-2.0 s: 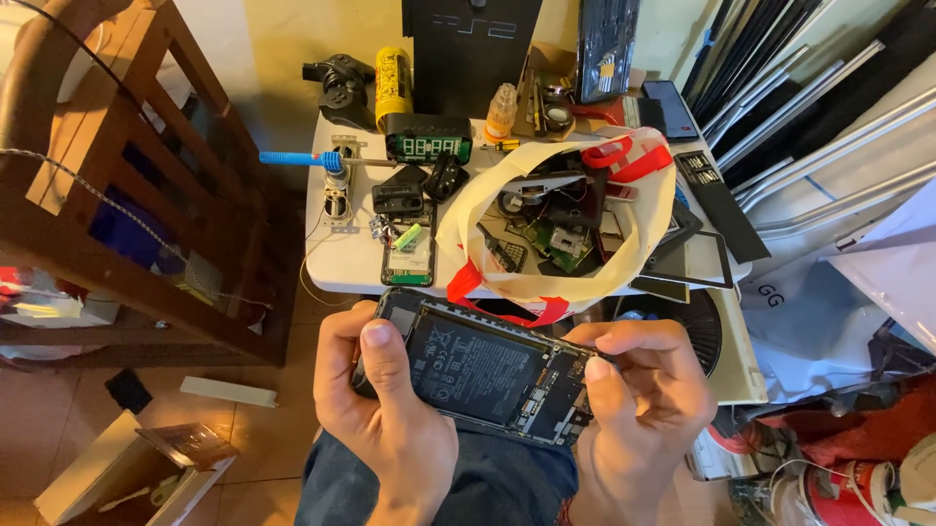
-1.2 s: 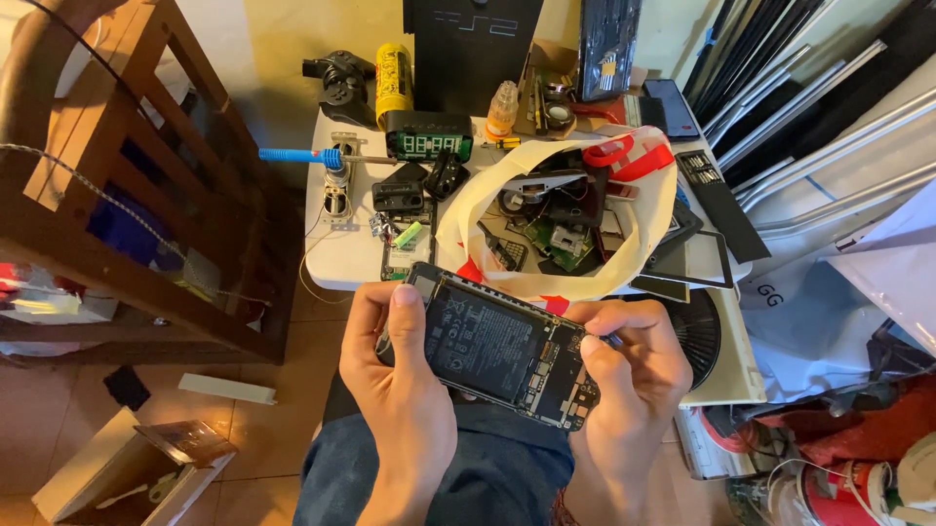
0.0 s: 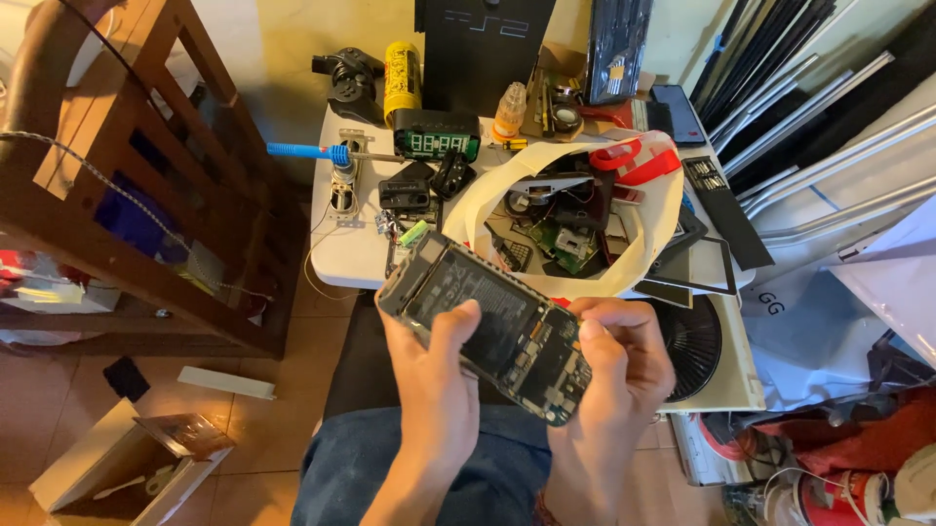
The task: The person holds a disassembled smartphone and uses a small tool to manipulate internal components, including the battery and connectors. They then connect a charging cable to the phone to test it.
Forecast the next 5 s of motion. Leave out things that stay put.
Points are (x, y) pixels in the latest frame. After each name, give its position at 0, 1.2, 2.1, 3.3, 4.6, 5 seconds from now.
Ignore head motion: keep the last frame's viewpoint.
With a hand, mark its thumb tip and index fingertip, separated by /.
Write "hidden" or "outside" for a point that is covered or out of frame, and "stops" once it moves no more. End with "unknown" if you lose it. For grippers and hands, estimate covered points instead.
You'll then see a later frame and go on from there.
disassembled black smartphone: (487, 327) (558, 304) (633, 324) (645, 336) stops
left hand: (469, 306)/(429, 271) (492, 293)/(497, 250) (537, 352)/(547, 344) (535, 330)/(536, 334) (535, 330)/(540, 330) (541, 338)/(542, 340)
right hand: (588, 332)/(586, 326) (579, 311)/(583, 257) (625, 349)/(631, 270) (626, 351)/(699, 298) stops

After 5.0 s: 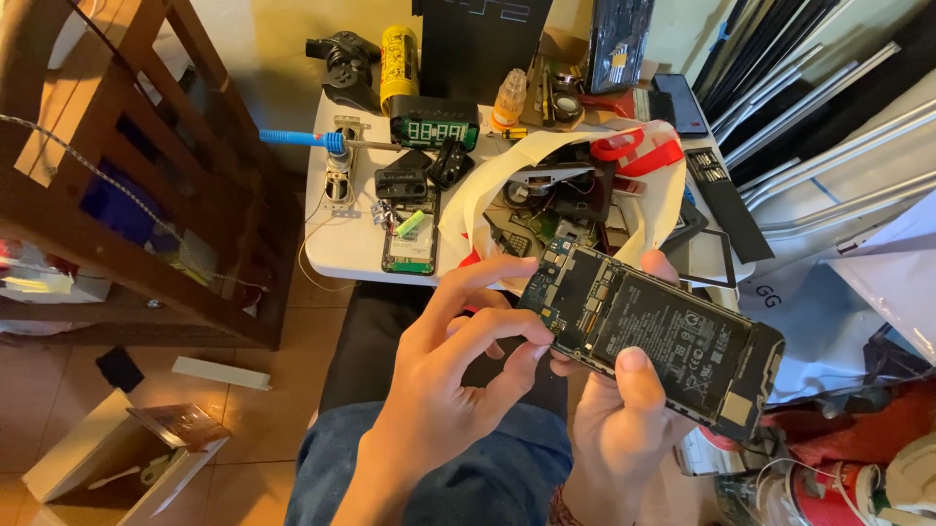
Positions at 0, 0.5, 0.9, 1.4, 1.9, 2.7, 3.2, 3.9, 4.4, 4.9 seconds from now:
disassembled black smartphone: (651, 333) (649, 336) (644, 338) (644, 340) (617, 314) (519, 292) (523, 315) (537, 346) stops
left hand: (539, 337)/(540, 339) (535, 340)/(531, 342) (528, 344)/(518, 342) (523, 337)/(531, 341) (539, 337)/(504, 268) (490, 292)/(433, 218) (496, 305)/(481, 239) (535, 336)/(535, 279) (538, 340)/(541, 284) (540, 344)/(546, 287)
right hand: (626, 353)/(708, 300) (624, 352)/(692, 296) (609, 357)/(691, 294) (610, 357)/(682, 291) (586, 334)/(644, 247) (484, 379)/(494, 294) (535, 334)/(575, 288) (548, 330)/(556, 291) (551, 333)/(561, 297) (553, 336)/(565, 300)

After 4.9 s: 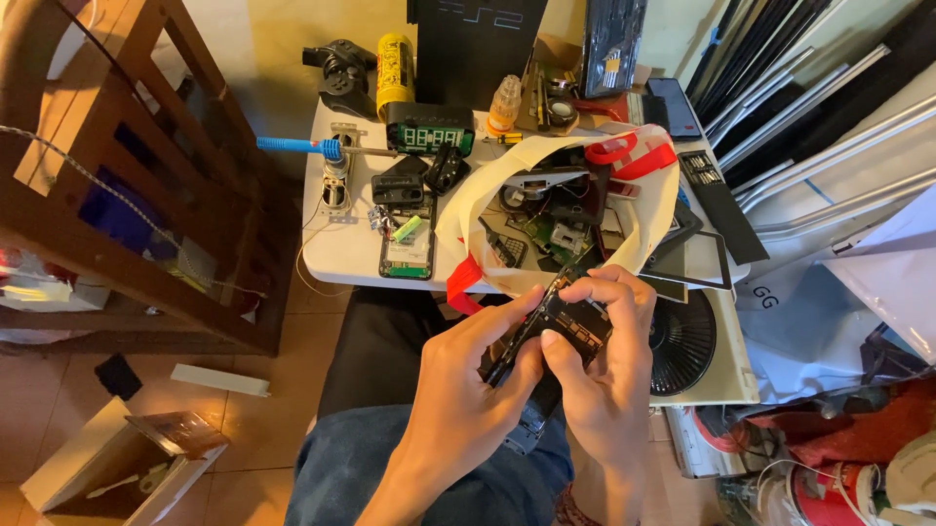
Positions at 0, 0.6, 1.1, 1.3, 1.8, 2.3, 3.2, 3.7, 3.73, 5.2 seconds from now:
disassembled black smartphone: (541, 348) (537, 347) (539, 347) (537, 346) (539, 345) (538, 341) (545, 346) (526, 390) (523, 393) (501, 442)
left hand: (538, 344)/(544, 288) (533, 341)/(538, 282) (535, 340)/(541, 281) (535, 340)/(539, 280) (541, 343)/(538, 282) (536, 339)/(536, 283) (540, 348)/(546, 291) (530, 369)/(547, 325) (529, 369)/(546, 327) (500, 415)/(538, 384)
right hand: (552, 336)/(563, 301) (548, 333)/(562, 293) (550, 337)/(563, 293) (547, 335)/(555, 306) (549, 339)/(562, 291) (553, 336)/(556, 294) (558, 338)/(571, 304) (590, 336)/(574, 303) (588, 338)/(570, 309) (563, 387)/(552, 389)

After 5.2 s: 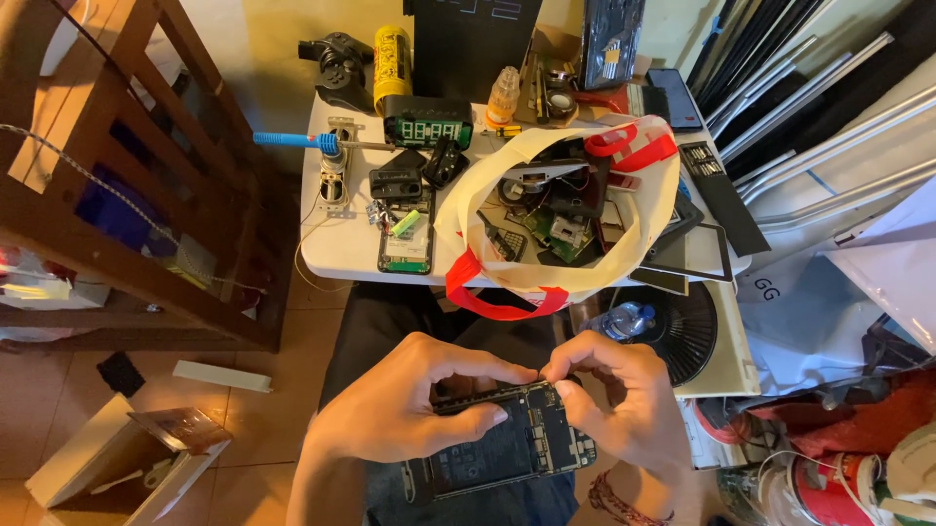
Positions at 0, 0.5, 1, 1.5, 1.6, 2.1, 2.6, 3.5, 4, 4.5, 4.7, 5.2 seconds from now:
disassembled black smartphone: (500, 438) (501, 435) (499, 430) (499, 436) (499, 439) (500, 435) (506, 383) (525, 326) (526, 337) (541, 335) (535, 335) (551, 353)
left hand: (498, 412)/(537, 381) (507, 401)/(543, 373) (504, 397)/(541, 369) (505, 407)/(538, 380) (503, 409)/(539, 383) (507, 405)/(538, 374) (511, 355)/(531, 325) (519, 340)/(528, 289) (522, 343)/(531, 295) (524, 338)/(533, 289) (512, 320)/(518, 274) (541, 329)/(549, 308)
right hand: (562, 383)/(552, 385) (561, 376)/(557, 375) (561, 370)/(555, 368) (563, 380)/(552, 380) (565, 388)/(552, 384) (569, 382)/(552, 380) (562, 348)/(561, 321) (546, 323)/(551, 297) (549, 323)/(561, 307) (555, 336)/(603, 264) (569, 326)/(621, 251) (590, 311)/(589, 266)

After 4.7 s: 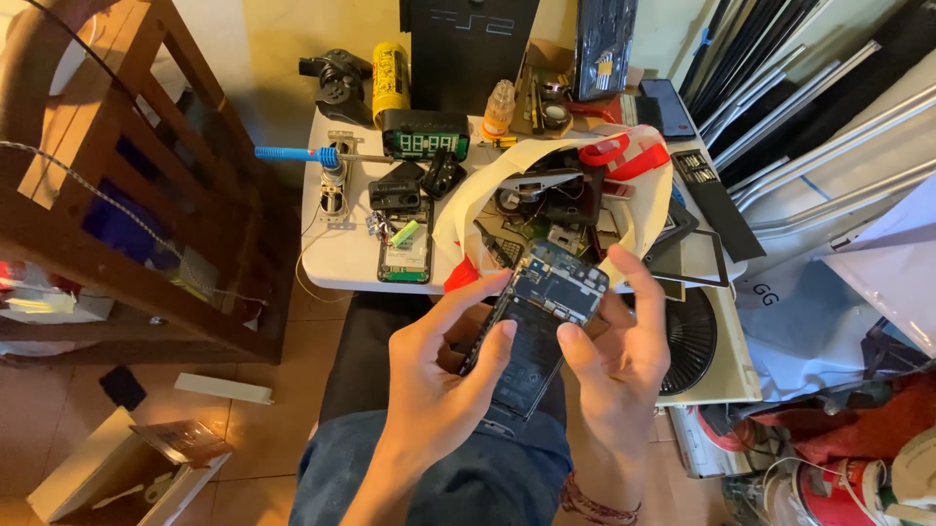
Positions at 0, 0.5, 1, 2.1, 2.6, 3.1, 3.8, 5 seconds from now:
disassembled black smartphone: (531, 336) (547, 354) (545, 366) (538, 305) (561, 325) (581, 330) stops
left hand: (508, 321)/(513, 277) (537, 331)/(544, 311) (543, 346)/(549, 339) (540, 343)/(529, 286) (533, 358)/(545, 312) (536, 360)/(555, 324) (541, 348)/(561, 332) (545, 356)/(558, 344)
right hand: (564, 327)/(613, 254) (584, 313)/(583, 269) (605, 309)/(577, 298) (580, 303)/(562, 281) (583, 323)/(634, 243) (599, 348)/(638, 257) (605, 361)/(652, 264) (614, 360)/(653, 252)

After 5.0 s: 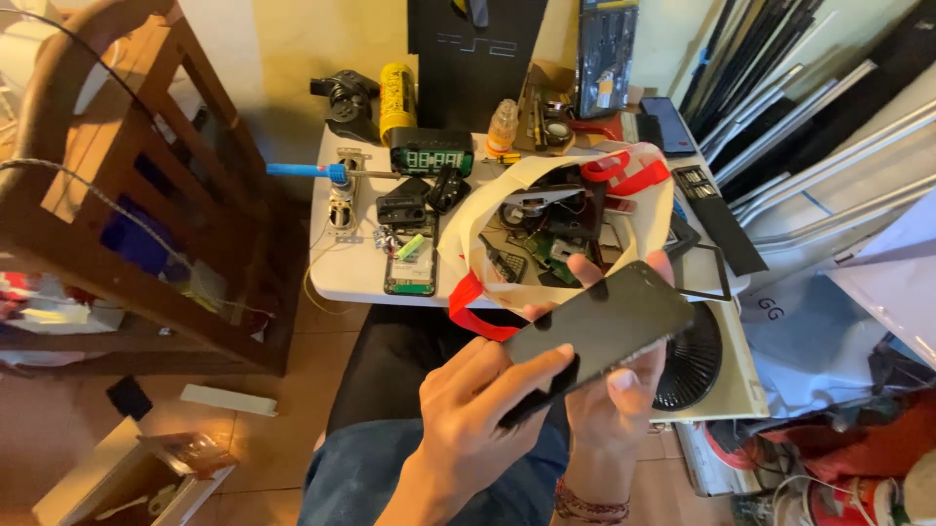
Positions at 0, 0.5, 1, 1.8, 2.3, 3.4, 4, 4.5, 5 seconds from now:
disassembled black smartphone: (588, 339) (501, 293) (472, 285) (253, 283) (260, 288) (284, 231) (316, 245) (340, 250) (357, 257)
braided charging cable: (135, 221) (135, 221) (135, 221) (135, 221) (146, 219) (157, 179) (4, 232) (18, 265) (68, 251)
left hand: (549, 364)/(561, 353) (489, 312)/(487, 308) (319, 278)/(375, 266) (198, 299)/(208, 283) (195, 261)/(186, 239) (161, 426)/(197, 359) (124, 327)/(187, 311) (219, 334)/(289, 330) (281, 335)/(320, 349)
right hand: (616, 368)/(653, 263) (521, 319)/(583, 239) (489, 298)/(516, 247) (236, 262)/(245, 238) (236, 284)/(243, 265) (293, 201)/(243, 213) (316, 213)/(280, 206) (363, 212)/(314, 190) (381, 219)/(339, 190)

